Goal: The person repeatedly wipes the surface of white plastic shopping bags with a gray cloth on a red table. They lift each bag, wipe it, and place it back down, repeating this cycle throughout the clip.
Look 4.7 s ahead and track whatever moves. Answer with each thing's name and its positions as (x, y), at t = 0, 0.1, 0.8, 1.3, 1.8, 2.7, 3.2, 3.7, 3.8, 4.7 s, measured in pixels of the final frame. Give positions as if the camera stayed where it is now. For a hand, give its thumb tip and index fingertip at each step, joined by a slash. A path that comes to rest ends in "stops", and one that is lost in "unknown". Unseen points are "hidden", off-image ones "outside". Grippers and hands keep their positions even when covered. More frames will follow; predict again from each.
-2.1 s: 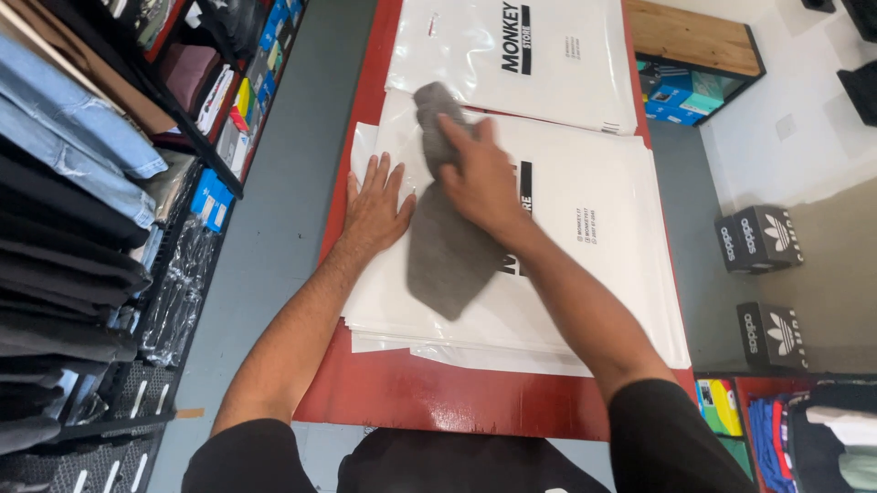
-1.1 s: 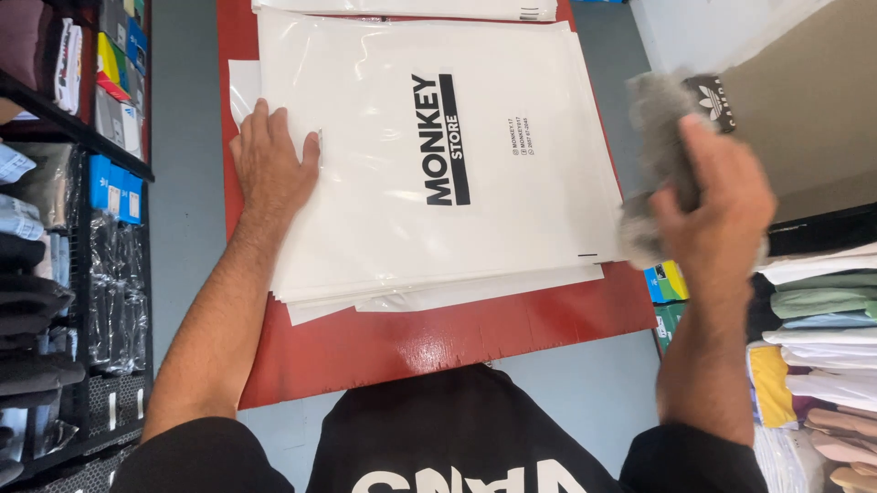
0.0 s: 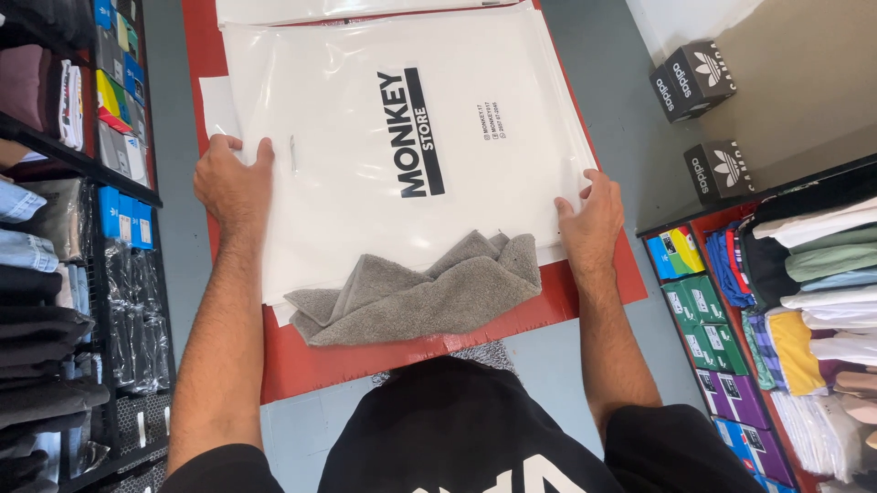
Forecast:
white Monkey Store plastic bag: (408, 144) (409, 144) (406, 143) (407, 143) (411, 146) (387, 61) (376, 33) outside outside outside
left hand: (264, 142)/(238, 146) (264, 142)/(238, 145) (263, 143)/(238, 146) (252, 149)/(238, 155) (251, 155)/(238, 160) (211, 60)/(207, 64) (239, 130)/(231, 128) (213, 14)/(214, 14) outside outside
right hand: (560, 202)/(585, 175) (563, 202)/(590, 174) (561, 200)/(571, 187) (576, 178)/(587, 179) (585, 167)/(597, 173) (546, 118)/(555, 116) (548, 101)/(545, 108) (526, 2)/(526, 7) outside outside

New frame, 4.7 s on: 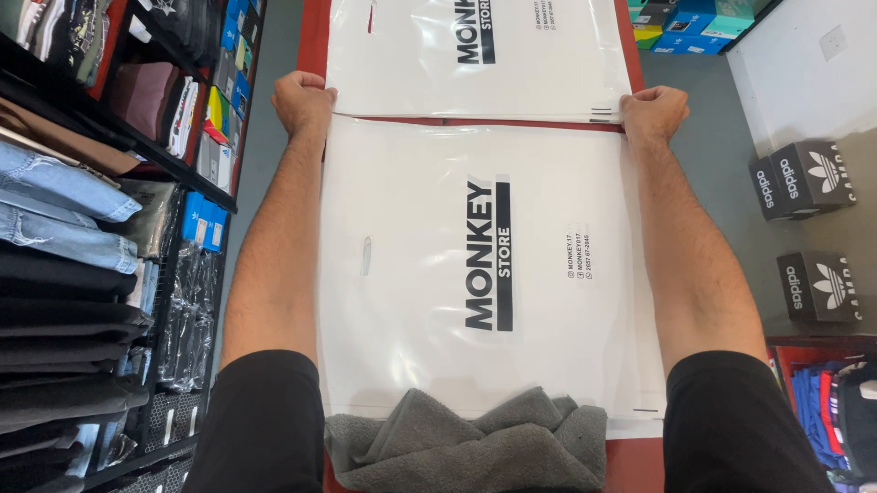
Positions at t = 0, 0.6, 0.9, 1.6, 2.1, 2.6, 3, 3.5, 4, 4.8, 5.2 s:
gray cloth: (469, 445) (469, 445) (469, 445) (469, 445) (469, 445) (446, 436) (377, 257) (692, 246) (458, 434) (764, 456) (465, 436)
white Monkey Store plastic bag: (476, 22) (480, 27) (481, 29) (485, 29) (464, 69) stops
left hand: (334, 91)/(324, 83) (340, 108)/(334, 99) (348, 109)/(335, 92) (365, 111)/(334, 83) (322, 113)/(292, 87) (355, 294)/(336, 256) (354, 281)/(345, 241) (354, 269)/(336, 228) (338, 259)/(304, 237) (333, 279)/(306, 256) (331, 278)/(312, 258)
right hand: (628, 96)/(631, 98) (627, 97)/(632, 97) (633, 102)/(633, 101) (605, 136)/(627, 95) (581, 166)/(590, 122) outside/(424, 463) (331, 257)/(319, 220) (692, 262)/(696, 245) outside (820, 483)/(801, 440) outside

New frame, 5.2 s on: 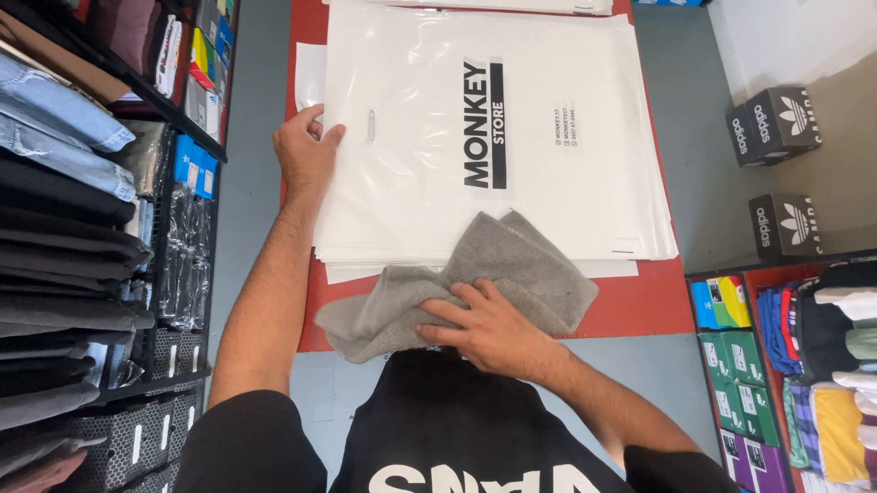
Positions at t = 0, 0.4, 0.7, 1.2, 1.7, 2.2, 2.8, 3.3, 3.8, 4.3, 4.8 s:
white Monkey Store plastic bag: (482, 131) (481, 129) (479, 129) (476, 129) (479, 130) outside outside outside outside outside outside
left hand: (341, 131)/(324, 110) (327, 119)/(326, 118) (312, 116)/(312, 115) (305, 115)/(308, 118) (335, 135)/(320, 120) outside outside outside outside outside outside
right hand: (461, 337)/(432, 330) (579, 229)/(597, 205) (595, 220)/(638, 202) (600, 214)/(628, 214) (647, 187)/(652, 188) outside outside outside outside outside outside

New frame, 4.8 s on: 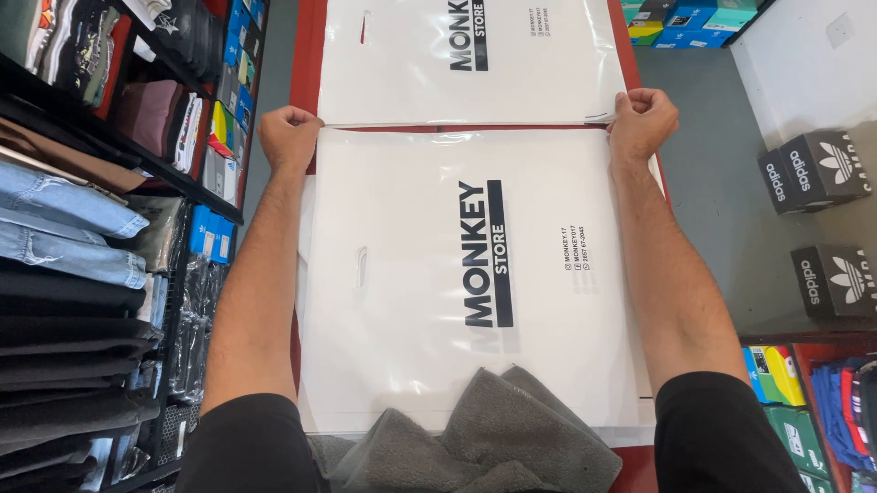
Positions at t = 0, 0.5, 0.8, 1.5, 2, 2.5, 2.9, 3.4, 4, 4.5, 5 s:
gray cloth: (469, 442) (469, 442) (469, 442) (469, 442) (444, 449) (446, 439) (386, 223) (457, 223) (608, 322) (470, 451) (470, 451)
white Monkey Store plastic bag: (469, 30) (468, 33) (468, 35) (467, 37) (437, 91) stops
white Monkey Store plastic bag: (485, 259) (485, 259) (485, 259) (485, 259) (485, 259) (485, 259) (485, 259) (485, 259) (485, 259) (474, 251) (470, 249)
left hand: (318, 117)/(315, 119) (335, 124)/(308, 99) (337, 123)/(319, 107) (338, 119)/(324, 110) (273, 150)/(282, 138) (319, 299)/(306, 270) (327, 291)/(312, 253) (337, 287)/(322, 244) (331, 269)/(300, 258) (315, 260)/(302, 272) (298, 257)/(294, 267)
right hand: (622, 93)/(626, 96) (628, 100)/(636, 87) (605, 135)/(619, 105) (610, 132)/(626, 101) (462, 483)/(420, 425) outside (326, 232)/(282, 192) (420, 203)/(430, 184) (608, 469)/(580, 406) (590, 439)/(589, 409) (648, 405)/(674, 392)

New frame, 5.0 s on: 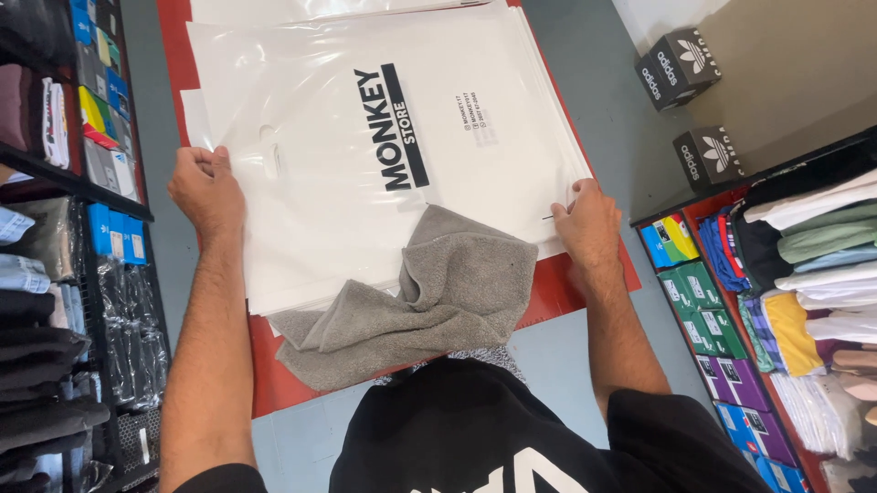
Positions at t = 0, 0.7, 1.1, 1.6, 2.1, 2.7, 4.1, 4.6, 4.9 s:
gray cloth: (418, 301) (418, 301) (418, 301) (418, 301) (418, 301) (418, 301) (418, 301) (417, 308) (342, 203)
white Monkey Store plastic bag: (386, 137) (396, 130) outside outside outside outside outside outside outside
left hand: (216, 149)/(214, 159) (242, 178)/(243, 176) outside outside (198, 7)/(189, 5) (199, 14)/outside outside/(167, 14) (249, 180)/(239, 157) (269, 195)/(249, 157)
right hand: (551, 208)/(569, 194) (564, 125)/(558, 133) outside outside outside outside outside (415, 324)/(364, 327) (308, 202)/(268, 165)

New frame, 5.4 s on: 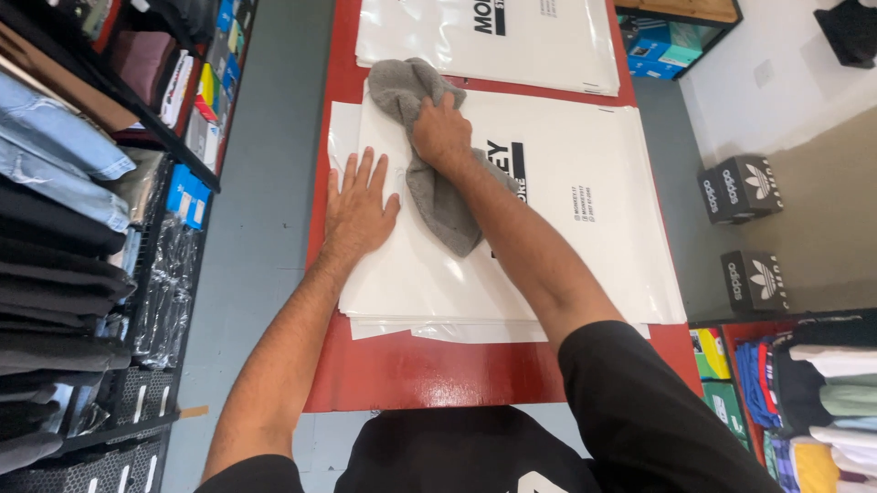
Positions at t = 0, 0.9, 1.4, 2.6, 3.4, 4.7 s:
gray cloth: (438, 157) (497, 310) stops
white Monkey Store plastic bag: (502, 203) (502, 203) (500, 198) (504, 197) (518, 130) outside
left hand: (396, 198)/(386, 160) (383, 183)/(363, 172) (375, 187)/(359, 168) (365, 182)/(361, 179) (377, 90)/(373, 93) (379, 22)/(371, 14)
right hand: (425, 125)/(432, 115) (498, 379)/(484, 352) (644, 275)/(669, 267) (648, 257)/(654, 254) (683, 164)/(692, 166) (623, 58)/(621, 63)

